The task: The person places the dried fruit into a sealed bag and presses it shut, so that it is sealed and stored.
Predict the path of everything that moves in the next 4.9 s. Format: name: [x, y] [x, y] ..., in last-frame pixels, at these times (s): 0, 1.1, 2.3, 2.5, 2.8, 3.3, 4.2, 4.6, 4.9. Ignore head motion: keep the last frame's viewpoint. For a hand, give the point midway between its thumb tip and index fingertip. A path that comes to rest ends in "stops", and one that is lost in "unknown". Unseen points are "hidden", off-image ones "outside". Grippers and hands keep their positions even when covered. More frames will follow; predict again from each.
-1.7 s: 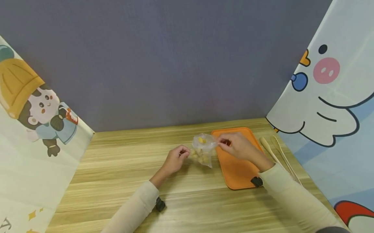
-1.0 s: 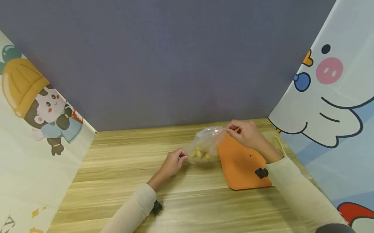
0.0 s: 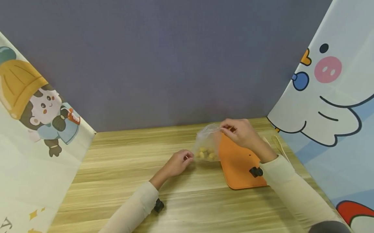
clear zip bag of dried fruit: [208, 144] [206, 148] [199, 150] [198, 148] [198, 145] [198, 143] stops
left hand: [194, 160] [197, 143] [194, 141] [194, 139] [194, 135] [194, 133] [185, 134] [190, 132] [194, 134]
right hand: [222, 130] [214, 136] [215, 137] [215, 138] [212, 153] [208, 161] [217, 163] [216, 162] [215, 154]

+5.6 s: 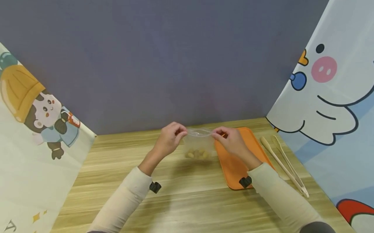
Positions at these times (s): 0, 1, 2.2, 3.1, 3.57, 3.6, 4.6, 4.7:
clear zip bag of dried fruit: [199, 146] [203, 146] [196, 150] [202, 154] [200, 155] stops
left hand: [188, 134] [187, 138] [186, 139] [193, 145] [195, 145] [195, 145] [200, 146] [200, 146]
right hand: [213, 135] [215, 134] [211, 139] [209, 143] [206, 144] [206, 144] [204, 146] [203, 146]

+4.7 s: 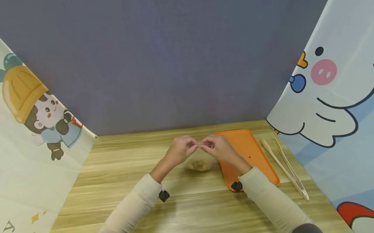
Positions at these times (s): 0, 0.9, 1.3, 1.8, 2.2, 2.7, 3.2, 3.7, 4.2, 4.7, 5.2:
clear zip bag of dried fruit: [199, 158] [196, 156] [199, 157] [197, 157] [196, 155] [196, 152] [199, 151] [197, 158] [195, 171] stops
left hand: [200, 147] [191, 144] [194, 144] [193, 145] [190, 143] [187, 142] [185, 140] [183, 148] [184, 158] [186, 152] [188, 155]
right hand: [202, 147] [204, 145] [197, 144] [199, 145] [207, 145] [215, 143] [215, 138] [213, 149] [210, 157] [203, 150] [201, 155]

